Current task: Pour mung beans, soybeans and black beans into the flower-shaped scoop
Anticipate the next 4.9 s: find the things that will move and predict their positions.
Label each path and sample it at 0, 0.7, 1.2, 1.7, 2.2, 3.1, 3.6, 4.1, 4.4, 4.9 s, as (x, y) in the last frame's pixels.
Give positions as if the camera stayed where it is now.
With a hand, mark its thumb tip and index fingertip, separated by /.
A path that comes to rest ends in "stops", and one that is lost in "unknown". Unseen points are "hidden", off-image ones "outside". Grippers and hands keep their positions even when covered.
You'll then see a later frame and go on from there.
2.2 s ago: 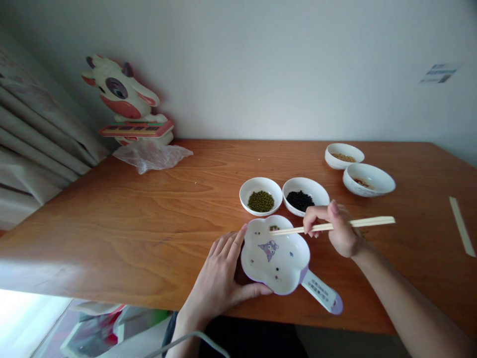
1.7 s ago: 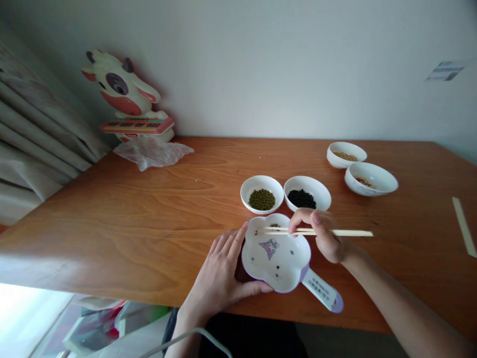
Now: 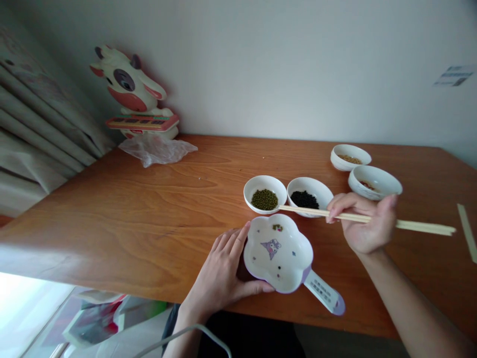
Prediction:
pair of wooden chopsticks: (364, 219) (341, 222) (342, 220) (338, 222) (335, 221) (348, 221) (350, 226) (337, 226) stops
right hand: (392, 193)/(335, 217) (344, 200)/(318, 232) (344, 195)/(319, 230) (342, 198)/(314, 230) (340, 200)/(312, 229) (354, 200)/(321, 230) (338, 203)/(319, 233) (334, 203)/(311, 234) stops

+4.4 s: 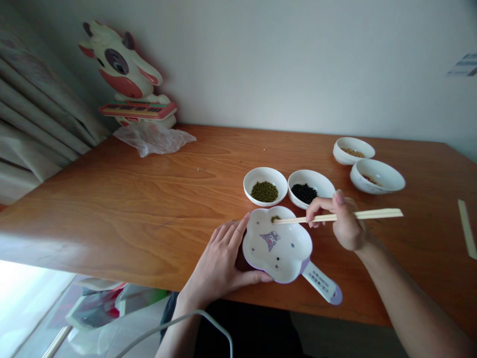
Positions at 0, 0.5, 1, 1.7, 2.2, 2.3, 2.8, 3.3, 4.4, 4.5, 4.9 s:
pair of wooden chopsticks: (338, 217) (337, 219) (337, 218) (356, 208) (356, 226) (351, 227) (340, 224) (350, 226) (333, 218) (335, 217) (354, 211)
right hand: (338, 194)/(311, 225) (338, 196)/(311, 226) (335, 195)/(310, 226) (390, 186)/(330, 202) (359, 208)/(322, 233) (349, 211)/(318, 234) (336, 207)/(311, 227) (341, 208)/(316, 229) (336, 192)/(308, 225) (343, 192)/(310, 225) (388, 188)/(328, 206)

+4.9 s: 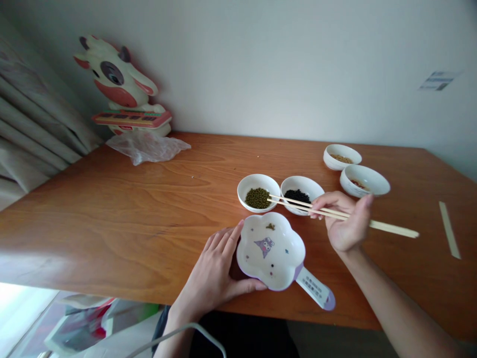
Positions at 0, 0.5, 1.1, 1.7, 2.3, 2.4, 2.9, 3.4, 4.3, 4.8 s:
pair of wooden chopsticks: (341, 216) (329, 221) (324, 223) (347, 208) (340, 218) (336, 219) (330, 219) (334, 218) (329, 221) (347, 213)
right hand: (370, 193)/(318, 211) (336, 197)/(305, 229) (329, 200)/(302, 232) (380, 184)/(325, 204) (343, 193)/(314, 228) (339, 195)/(312, 230) (336, 194)/(308, 228) (340, 193)/(313, 229) (331, 196)/(306, 230) (377, 189)/(323, 211)

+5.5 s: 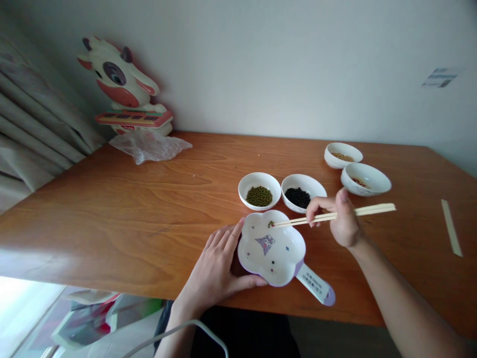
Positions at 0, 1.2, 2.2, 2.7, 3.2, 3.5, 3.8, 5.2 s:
pair of wooden chopsticks: (334, 216) (327, 218) (331, 216) (351, 209) (341, 216) (340, 219) (344, 223) (346, 236)
right hand: (341, 192)/(310, 225) (337, 194)/(306, 226) (347, 191)/(311, 224) (385, 186)/(326, 206) (362, 195)/(317, 224) (356, 197)/(315, 227) (362, 202)/(314, 232) (358, 221)/(316, 236)

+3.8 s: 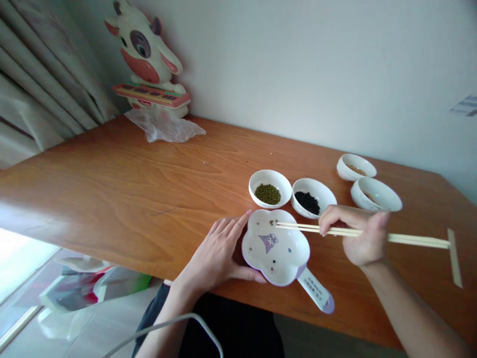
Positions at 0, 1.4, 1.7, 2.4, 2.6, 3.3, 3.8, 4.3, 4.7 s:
pair of wooden chopsticks: (361, 234) (359, 247) (355, 245) (350, 243) (361, 230) (357, 230) (347, 230) stops
right hand: (387, 216)/(324, 238) (377, 234)/(323, 243) (366, 228)/(320, 243) (375, 225)/(324, 243) (411, 212)/(348, 231) (391, 210)/(331, 232) (365, 211)/(319, 232) (359, 212)/(316, 234) (363, 215)/(317, 234)

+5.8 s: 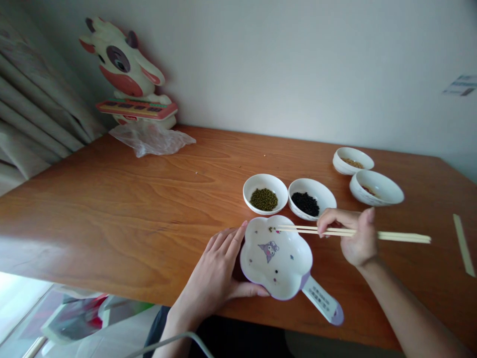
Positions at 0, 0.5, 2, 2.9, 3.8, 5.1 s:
pair of wooden chopsticks: (351, 233) (342, 234) (343, 240) (343, 237) (361, 232) (341, 236)
right hand: (373, 211)/(323, 236) (354, 213)/(316, 237) (366, 223)/(316, 244) (366, 218)/(316, 241) (394, 213)/(329, 225) (358, 215)/(315, 243)

